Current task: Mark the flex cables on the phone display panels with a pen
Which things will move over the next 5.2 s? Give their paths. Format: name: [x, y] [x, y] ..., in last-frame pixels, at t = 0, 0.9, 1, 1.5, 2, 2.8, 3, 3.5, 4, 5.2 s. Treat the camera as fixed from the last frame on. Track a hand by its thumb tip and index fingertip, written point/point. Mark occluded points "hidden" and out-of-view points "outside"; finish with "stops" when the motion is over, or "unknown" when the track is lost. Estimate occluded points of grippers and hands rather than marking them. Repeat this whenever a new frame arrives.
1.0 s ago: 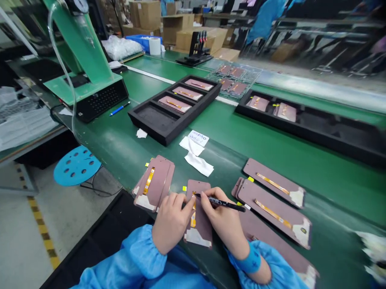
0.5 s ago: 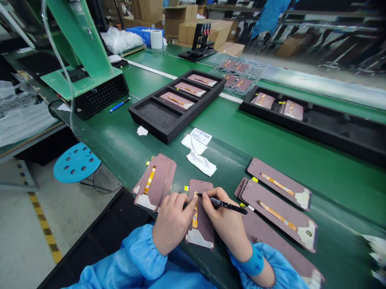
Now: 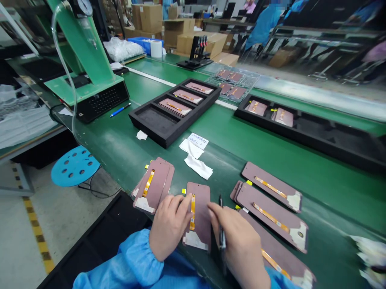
black marker pen: [222, 234] [215, 259] [196, 258] [167, 230] [208, 212] [199, 220] [204, 214] [190, 221] [191, 224] [195, 232]
pink display panel with flex cable: [198, 215] [170, 198] [152, 189] [156, 194] [179, 187] [179, 193] [181, 195] [170, 153] [161, 122] [153, 136]
stack of pink display panels: [154, 185] [154, 185] [160, 191] [157, 196] [179, 188] [178, 195] [180, 197] [169, 154] [160, 123] [153, 137]
empty black foam tray: [93, 243] [93, 243] hidden hidden hidden hidden hidden hidden hidden outside
left hand: [190, 214]/[192, 195] [162, 198]/[165, 185] [145, 186]/[150, 176] [156, 179]/[154, 182] [175, 186]/[173, 172] [176, 194]/[176, 181] [177, 183]/[176, 176] unknown
right hand: [214, 216]/[207, 205] [209, 244]/[203, 230] [192, 238]/[185, 227] [164, 222]/[158, 213] [194, 198]/[192, 184] [186, 200]/[182, 200] [193, 196]/[186, 194] [180, 209]/[174, 206] [182, 210]/[175, 207] [183, 221]/[179, 213]

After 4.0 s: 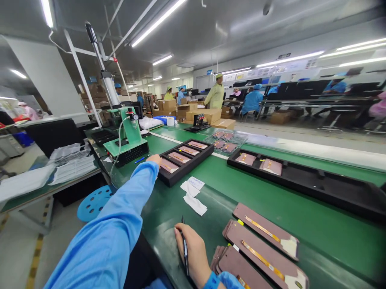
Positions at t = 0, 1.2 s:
black marker pen: [185, 247] [187, 256]
pink display panel with flex cable: [168, 166] [162, 173]
stack of pink display panels: [168, 167] [162, 174]
left hand: [166, 157]/[163, 157] outside
right hand: [177, 231]/[173, 231] [177, 241]/[176, 238]

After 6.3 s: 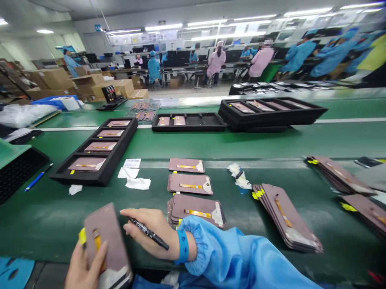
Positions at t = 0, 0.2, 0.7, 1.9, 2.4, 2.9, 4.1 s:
black marker pen: [149, 234] [155, 216] [161, 199] [153, 213] [158, 210] [167, 207] [156, 213]
pink display panel with flex cable: [107, 245] [139, 223] [145, 227] [145, 231] [145, 231] [145, 230] [94, 243]
left hand: [111, 239]/[91, 222] [137, 216]/[116, 203] [144, 228]/[129, 211] [140, 230]/[141, 218] [140, 231]/[139, 219] [138, 230]/[133, 242] [143, 233]/[143, 222]
right hand: [128, 229]/[120, 215] [137, 215]/[130, 213] [146, 202]/[149, 211] [140, 215]/[143, 219] [141, 210]/[146, 214] [148, 203]/[153, 206] [142, 216]/[147, 220]

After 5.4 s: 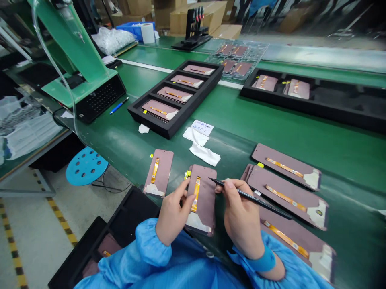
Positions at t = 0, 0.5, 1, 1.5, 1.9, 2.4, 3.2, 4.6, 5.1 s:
black marker pen: hidden [234, 189] [226, 188] [221, 187] [245, 196] [238, 195] [228, 193] [234, 199] [233, 195]
pink display panel with flex cable: [201, 197] [161, 170] [160, 170] [160, 170] [160, 170] [160, 170] hidden hidden hidden
pink display panel with flex cable: hidden [201, 196] [201, 196] [201, 196] [201, 196] [201, 195] [161, 167] stops
pink display panel with flex cable: hidden hidden hidden hidden hidden hidden [201, 202] [201, 198] [199, 195]
left hand: [192, 195]/[190, 179] [156, 169]/[153, 161] [197, 192]/[198, 181] [197, 193]/[198, 181] [195, 194]/[192, 180] [196, 193]/[193, 174] [180, 186]/[183, 182] [188, 202]/[181, 179] [202, 199]/[192, 183]

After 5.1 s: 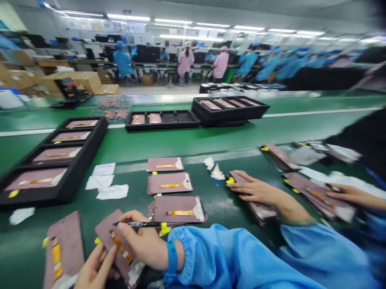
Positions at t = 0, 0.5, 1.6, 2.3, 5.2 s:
black marker pen: [139, 224] [146, 272] [153, 269] [156, 263] hidden
pink display panel with flex cable: hidden [73, 264] [70, 254] [82, 251] hidden
pink display panel with flex cable: hidden [72, 263] [72, 249] [84, 245] hidden
pink display panel with flex cable: [63, 250] [67, 265] [70, 250] [82, 246] hidden
pink display panel with flex cable: [119, 247] [58, 269] [65, 253] [78, 251] hidden
left hand: [119, 251]/[117, 238] [42, 273]/[46, 257] [83, 262]/[55, 248] [82, 248]/[65, 254] outside
right hand: [121, 226]/[119, 224] [122, 279]/[118, 276] [126, 279]/[124, 274] [132, 277]/[131, 267] unknown

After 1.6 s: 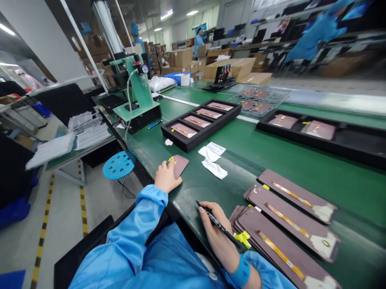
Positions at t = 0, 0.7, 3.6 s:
left hand: [179, 177]/[174, 159] [180, 171]/[172, 166] [109, 259]/[104, 263]

